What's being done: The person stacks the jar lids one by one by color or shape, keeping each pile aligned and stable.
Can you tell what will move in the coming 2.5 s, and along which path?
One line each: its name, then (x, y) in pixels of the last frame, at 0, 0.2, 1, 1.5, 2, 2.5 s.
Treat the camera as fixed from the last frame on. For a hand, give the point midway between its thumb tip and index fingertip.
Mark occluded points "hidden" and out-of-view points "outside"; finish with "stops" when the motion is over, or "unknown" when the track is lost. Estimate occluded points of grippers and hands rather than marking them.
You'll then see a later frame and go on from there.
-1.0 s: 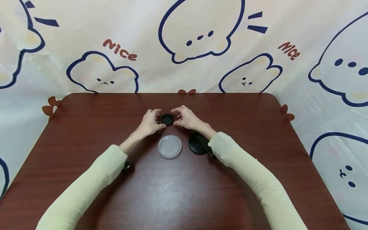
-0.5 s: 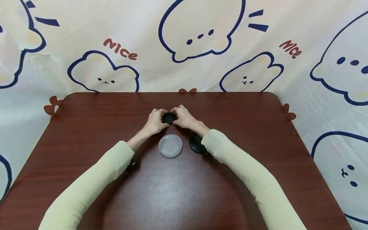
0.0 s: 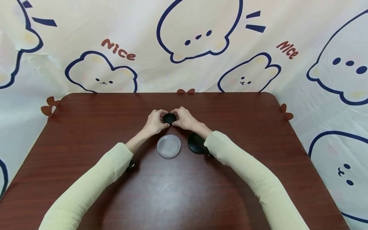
small black jar lid: (170, 119) (171, 120) (184, 126) (191, 132) (198, 140) (198, 141)
left hand: (165, 119) (166, 120) (180, 126) (188, 132) (193, 141) (194, 142)
right hand: (168, 118) (170, 120) (183, 126) (191, 132) (197, 141) (197, 142)

